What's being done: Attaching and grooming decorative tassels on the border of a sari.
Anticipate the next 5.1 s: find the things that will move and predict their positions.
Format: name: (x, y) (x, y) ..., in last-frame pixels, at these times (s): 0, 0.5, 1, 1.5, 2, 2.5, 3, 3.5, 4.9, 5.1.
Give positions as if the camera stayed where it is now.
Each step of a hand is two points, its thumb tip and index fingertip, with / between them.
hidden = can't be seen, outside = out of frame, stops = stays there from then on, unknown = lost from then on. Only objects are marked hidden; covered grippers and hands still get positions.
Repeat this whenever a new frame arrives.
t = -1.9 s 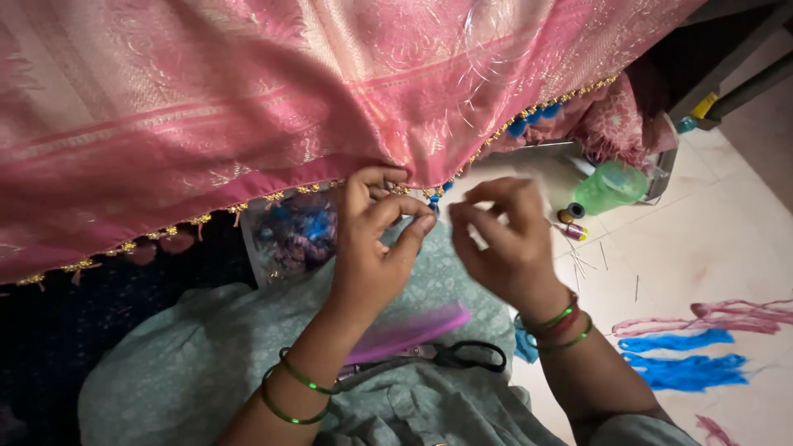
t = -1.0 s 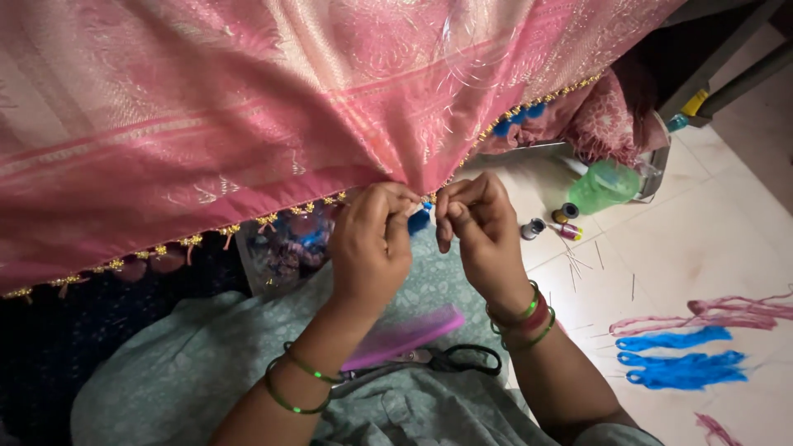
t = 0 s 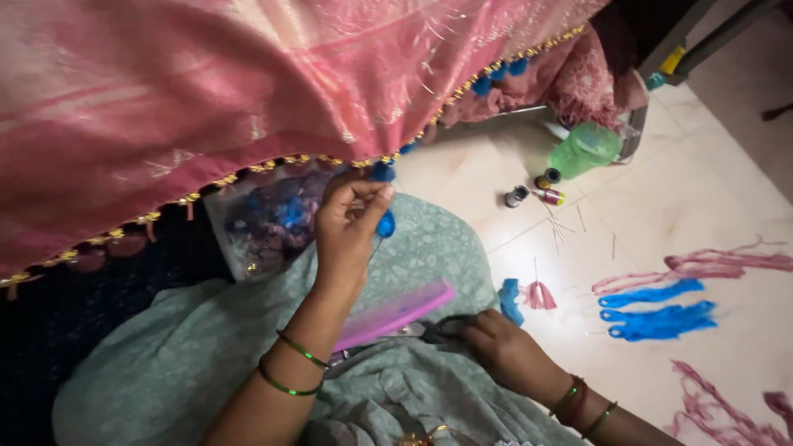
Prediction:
black-handled metal scissors: (419, 330) (485, 341) (488, 247) (497, 230) (520, 182) (454, 159) (451, 161) (426, 337) (442, 323) (442, 323)
blue silk thread bundle with needle: (385, 217) (392, 217) (388, 214) (382, 200) (381, 201) (380, 207) (378, 213) (363, 210) (351, 224) (357, 246)
pink sari with gold beaded border: (297, 82) (317, 73) (294, 76) (300, 74) (289, 74) (273, 71) (272, 76) (322, 98) stops
left hand: (390, 194)/(386, 192) (396, 191)/(387, 187) (365, 183)/(368, 170) (360, 168)/(351, 154) (384, 166)/(395, 167) (380, 174)/(390, 168) (375, 173)/(386, 173) (341, 168)/(347, 161) (329, 230)/(329, 205) (381, 238)/(380, 231)
right hand: (469, 349)/(452, 334) (522, 365)/(509, 352) (527, 303)/(533, 290) (533, 279)/(547, 274) (552, 242)/(569, 210) (497, 213)/(509, 164) (501, 207)/(514, 182) (480, 328)/(459, 317) (378, 218)/(378, 208) (398, 227)/(402, 215)

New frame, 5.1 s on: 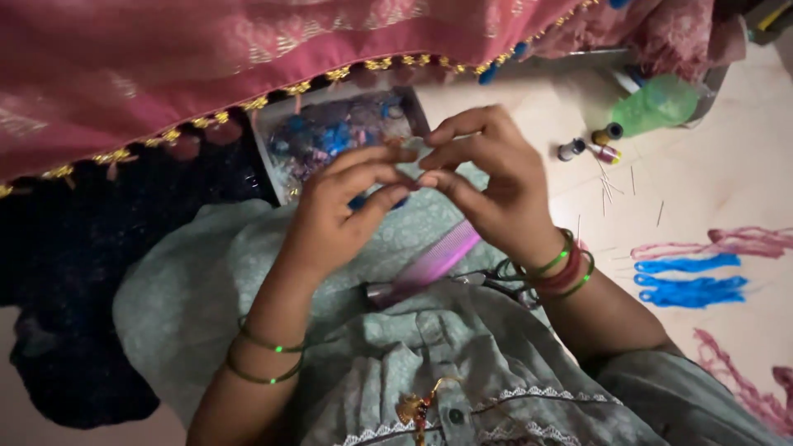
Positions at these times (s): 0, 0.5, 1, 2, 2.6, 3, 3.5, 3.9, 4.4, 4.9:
pink plastic comb: (431, 264) (457, 267) (439, 274) (726, 191) (587, 166) (536, 189) (528, 177) (511, 184) (548, 182) (515, 197)
blue silk thread bundle with needle: (378, 199) (424, 183) (466, 171) (547, 148) (480, 214) (481, 211) (471, 207) (464, 214) (463, 209) (452, 205)
left hand: (406, 193)/(406, 184) (425, 165)/(426, 165) (483, 171)/(476, 169) (565, 134)/(561, 128) (426, 245)/(427, 247) (427, 240)/(426, 241) (414, 238)/(413, 240) (410, 243)/(410, 244) (403, 240)/(402, 242) (397, 241)/(395, 242)
right hand: (426, 181)/(431, 168) (487, 274)/(474, 259) (465, 266)/(447, 250) (681, 225)/(686, 224) (576, 208)/(577, 199) (549, 225)/(553, 216) (544, 219)/(550, 206) (536, 221)/(542, 206) (561, 224)/(559, 218) (545, 229)/(550, 222)

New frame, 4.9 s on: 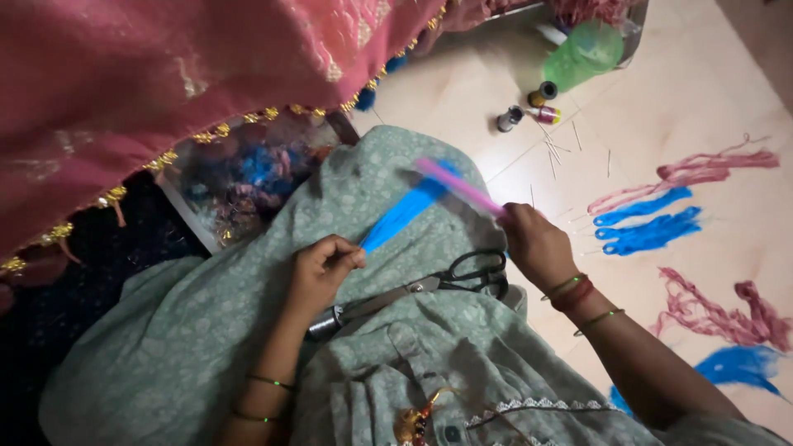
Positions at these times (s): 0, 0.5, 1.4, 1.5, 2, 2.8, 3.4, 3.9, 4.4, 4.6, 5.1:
pink plastic comb: (468, 192) (458, 200) (348, 326) stops
blue silk thread bundle with needle: (408, 208) (401, 208) (332, 265) (318, 276) (482, 208) (350, 228) (338, 220) (339, 219) (341, 218) (342, 218) (345, 40)
pink sari with gold beaded border: (198, 64) (198, 64) (198, 64) (198, 64) (198, 64) (176, 37) (174, 39) (163, 58) (157, 52) (144, 51) (126, 43)
left hand: (356, 256)/(355, 257) (344, 250)/(344, 253) (338, 281)/(336, 275) (347, 282)/(340, 261) (324, 247)/(325, 239) (327, 171)/(326, 162) (329, 172)/(331, 168) (348, 199)/(345, 180) (344, 197)/(333, 174) (341, 199)/(328, 167) (334, 202)/(317, 180)
right hand: (506, 217)/(510, 208) (511, 222)/(510, 206) (369, 279)/(351, 259) (360, 277)/(347, 264) outside/(769, 99) (370, 181)/(362, 162) (357, 175)/(345, 166) (373, 185)/(365, 174) (347, 199)/(324, 191) (331, 174)/(322, 173) unknown

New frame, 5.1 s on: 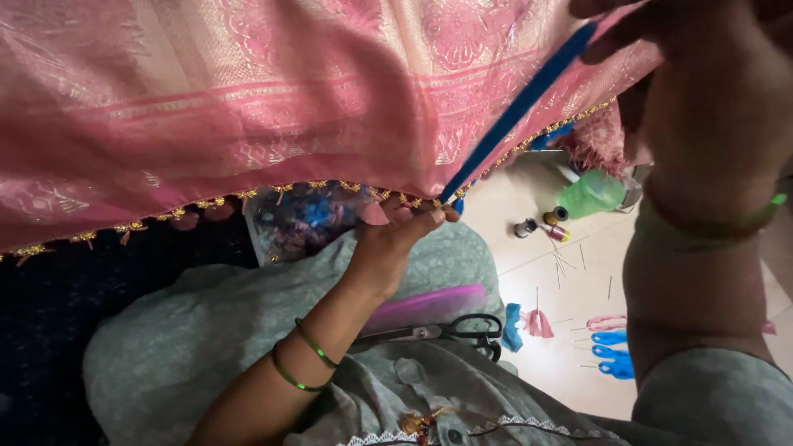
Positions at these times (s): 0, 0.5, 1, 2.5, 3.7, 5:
blue silk thread bundle with needle: (514, 114) (506, 207) (462, 264) (448, 246) (437, 237) (448, 262)
pink sari with gold beaded border: (322, 97) (321, 96) (356, 105) (375, 114) (359, 93) (379, 110)
left hand: (440, 217)/(432, 201) (432, 199)/(411, 186) (420, 204)/(431, 199) (440, 233)/(440, 233) (432, 182)/(434, 192) (428, 212)/(431, 199)
right hand: outside (750, 192)/(686, 192) (530, 337)/(512, 338) (494, 303)/(477, 303) (461, 262)/(437, 277) (456, 319)/(451, 340)

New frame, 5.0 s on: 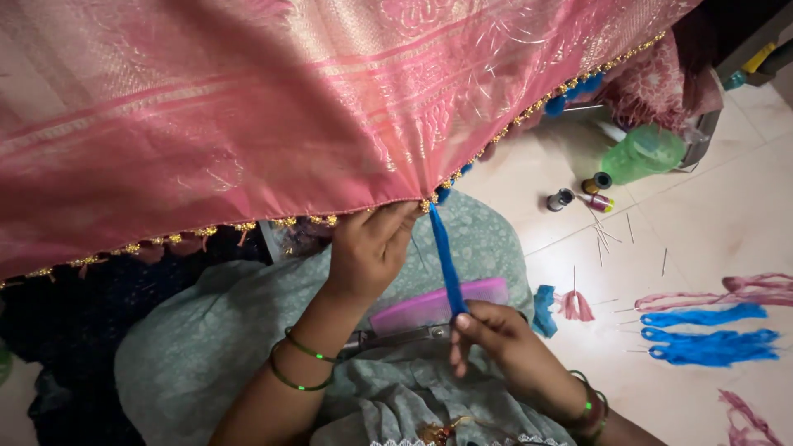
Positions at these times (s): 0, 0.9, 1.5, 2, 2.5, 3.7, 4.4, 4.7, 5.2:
blue silk thread bundle with needle: (446, 260) (413, 214) (425, 216) (416, 217) (417, 225) (412, 228) (415, 230) (416, 240) (430, 241)
pink sari with gold beaded border: (341, 105) (333, 108) (347, 107) (343, 103) (343, 112) (340, 109) (336, 99) (333, 99) (327, 97)
left hand: (416, 209)/(417, 196) (389, 217)/(393, 206) (400, 217)/(407, 203) (406, 220)/(410, 215) (403, 212)/(402, 203) (407, 220)/(419, 215) (407, 223)/(423, 221) (410, 239)/(420, 225) (425, 195)/(433, 209)
right hand: (461, 317)/(457, 340) (424, 218)/(437, 177) (433, 219)/(428, 226) (422, 227)/(431, 220) (419, 243)/(426, 234) (436, 230)/(443, 211) (435, 223)/(430, 218) (420, 210)/(399, 218) (437, 228)/(419, 240)

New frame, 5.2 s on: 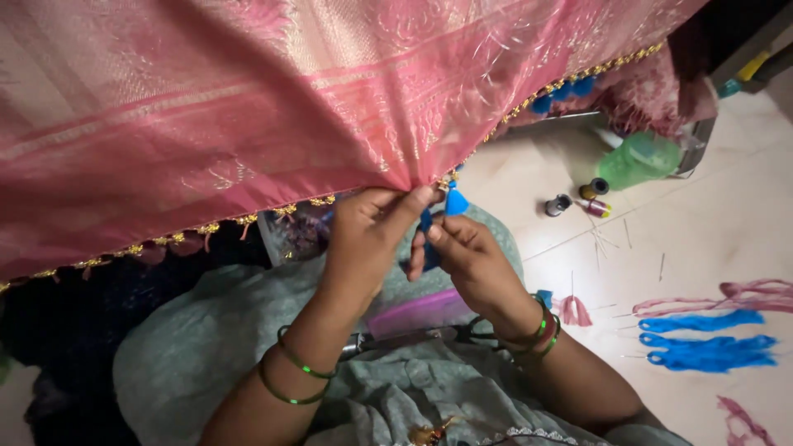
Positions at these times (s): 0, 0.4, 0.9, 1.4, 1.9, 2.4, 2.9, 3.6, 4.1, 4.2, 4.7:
pink plastic comb: (428, 312) (428, 312) (428, 312) (428, 312) (428, 312) (428, 312) (428, 312) (435, 297) (466, 236) (495, 176) (495, 178)
blue silk thread bundle with needle: (429, 242) (440, 240) (435, 239) (426, 245) (410, 239) (413, 247) (422, 235) (413, 205) (408, 205) (407, 217) (412, 220)
pink sari with gold beaded border: (328, 99) (319, 98) (325, 98) (341, 98) (341, 99) (337, 92) (338, 90) (317, 137) (311, 95) (308, 89) (300, 69)
left hand: (423, 196)/(431, 210) (421, 185)/(425, 200) (405, 206)/(417, 210) (406, 205)/(410, 198) (401, 210)/(418, 214) (399, 213)/(411, 211) (418, 206)/(426, 198) (421, 177)/(426, 175) (408, 164)/(423, 172) (408, 167)/(426, 175) (416, 170)/(431, 176)
right hand: (435, 229)/(418, 241) (454, 221)/(433, 246) (443, 226)/(427, 244) (432, 241)/(422, 260) (415, 259)/(410, 259) (409, 199)/(399, 211) (426, 214)/(408, 213) (440, 290)/(436, 276) (478, 245)/(451, 228) (487, 196)/(457, 174) (494, 195)/(458, 178)

